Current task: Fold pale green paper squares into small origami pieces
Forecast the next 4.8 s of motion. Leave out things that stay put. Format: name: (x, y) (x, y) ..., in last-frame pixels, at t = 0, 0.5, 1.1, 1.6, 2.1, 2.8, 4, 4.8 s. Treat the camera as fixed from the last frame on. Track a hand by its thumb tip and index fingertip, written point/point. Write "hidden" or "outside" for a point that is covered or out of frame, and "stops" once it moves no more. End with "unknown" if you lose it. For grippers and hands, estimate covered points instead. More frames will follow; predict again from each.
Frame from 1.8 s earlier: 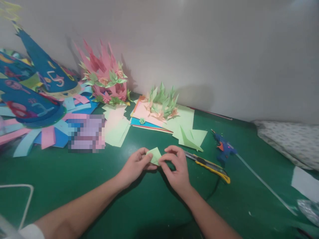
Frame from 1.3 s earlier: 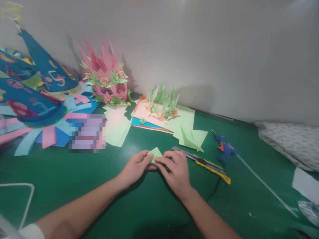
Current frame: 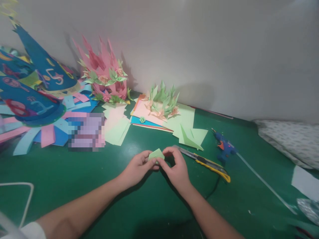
left hand: (159, 159)/(160, 159) (156, 157)/(154, 156) (158, 162)/(154, 155) (154, 155)/(157, 155) (155, 153)/(157, 155) (154, 153)/(157, 151) (159, 160)/(158, 158) (158, 159)/(157, 157)
right hand: (160, 157)/(163, 154) (160, 157)/(162, 161) (159, 160)/(165, 164) (153, 171)/(158, 161) (158, 161)/(158, 159) (159, 160)/(157, 157) (163, 158)/(163, 161) (162, 158)/(161, 158)

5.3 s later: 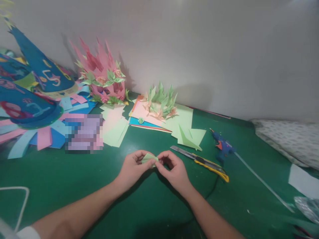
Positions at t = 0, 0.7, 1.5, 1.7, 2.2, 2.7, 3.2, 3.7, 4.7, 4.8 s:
small folded pale green paper: (151, 158) (151, 158) (159, 157) (157, 157) (158, 156) (158, 156) (158, 158) (159, 161) stops
right hand: (157, 163)/(158, 161) (158, 164)/(156, 155) (162, 156)/(166, 154) (163, 156)/(162, 157) (160, 158)/(157, 157) (159, 159)/(156, 158) (160, 158)/(159, 160) stops

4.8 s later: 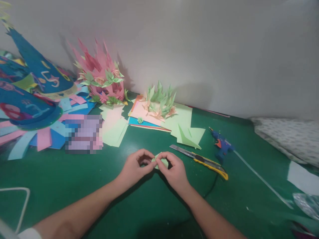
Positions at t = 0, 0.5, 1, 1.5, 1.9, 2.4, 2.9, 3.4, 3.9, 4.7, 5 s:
small folded pale green paper: (159, 161) (160, 160) (160, 159) (159, 161) (156, 158) stops
left hand: (157, 161)/(154, 159) (156, 160)/(153, 155) (156, 162)/(154, 154) (157, 163)/(154, 156) (155, 158)/(156, 157) (156, 156)/(157, 159) (154, 155)/(154, 155) (155, 156)/(155, 157) stops
right hand: (159, 160)/(158, 161) (159, 159)/(161, 153) (160, 159)/(163, 151) (158, 161)/(162, 153) (161, 157)/(165, 152) (161, 158)/(163, 156) (156, 164)/(153, 162) (157, 161)/(155, 163) (158, 160)/(158, 164) (158, 159)/(160, 158) (156, 163)/(160, 164)

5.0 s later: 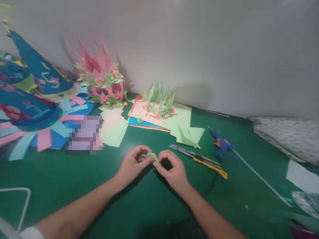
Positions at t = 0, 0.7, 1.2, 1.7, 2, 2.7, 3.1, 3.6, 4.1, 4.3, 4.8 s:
small folded pale green paper: (153, 158) (153, 161) (152, 162) (155, 161) (154, 163) (154, 164) (154, 164) (156, 164) (156, 164) (155, 162) (154, 163)
left hand: (153, 157)/(151, 154) (153, 158)/(149, 155) (153, 158)/(149, 155) (153, 159)/(148, 154) (153, 159)/(150, 156) (154, 160)/(153, 158) (153, 160)/(152, 155) (154, 162)/(153, 162) (153, 162)/(155, 156) (153, 161)/(155, 157) (155, 164)/(154, 161)
right hand: (156, 163)/(159, 164) (152, 171)/(156, 167) (152, 170)/(156, 168) (160, 163)/(157, 162) (158, 163)/(157, 164) unknown

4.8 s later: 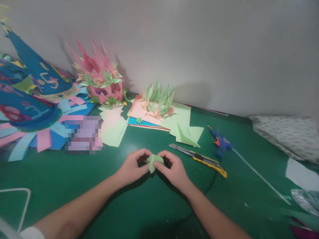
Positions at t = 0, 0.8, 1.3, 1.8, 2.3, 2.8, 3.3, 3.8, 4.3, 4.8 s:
small folded pale green paper: (153, 162) (152, 163) (152, 162) (152, 163) (152, 164) (152, 163) (153, 157) (155, 166) (152, 157) (151, 155)
left hand: (154, 164)/(154, 161) (153, 157)/(151, 158) (153, 159)/(152, 162) (152, 158)/(153, 159) (153, 157)/(153, 158) (153, 158)/(153, 156) (151, 156)/(145, 154) (155, 160)/(154, 154) (154, 156)/(153, 157) (152, 152)/(154, 157)
right hand: (155, 162)/(157, 162) (156, 160)/(158, 166) (155, 161)/(157, 165) (155, 161)/(157, 164) (158, 160)/(159, 164) (158, 161)/(159, 165) (157, 158)/(160, 160) (159, 158)/(162, 157) (158, 160)/(155, 161) (152, 167)/(153, 159)

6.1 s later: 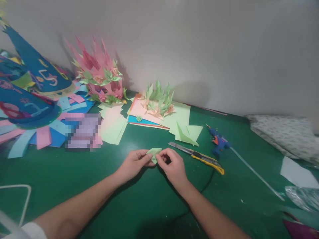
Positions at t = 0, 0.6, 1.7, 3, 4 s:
left hand: (156, 155)/(160, 154) (156, 157)/(157, 156) (153, 155)/(149, 148) (156, 157)/(150, 159) (153, 152)/(150, 158)
right hand: (158, 156)/(160, 160) (157, 156)/(159, 160) (156, 157)/(158, 156) (159, 157)/(157, 157) (158, 158)/(153, 159)

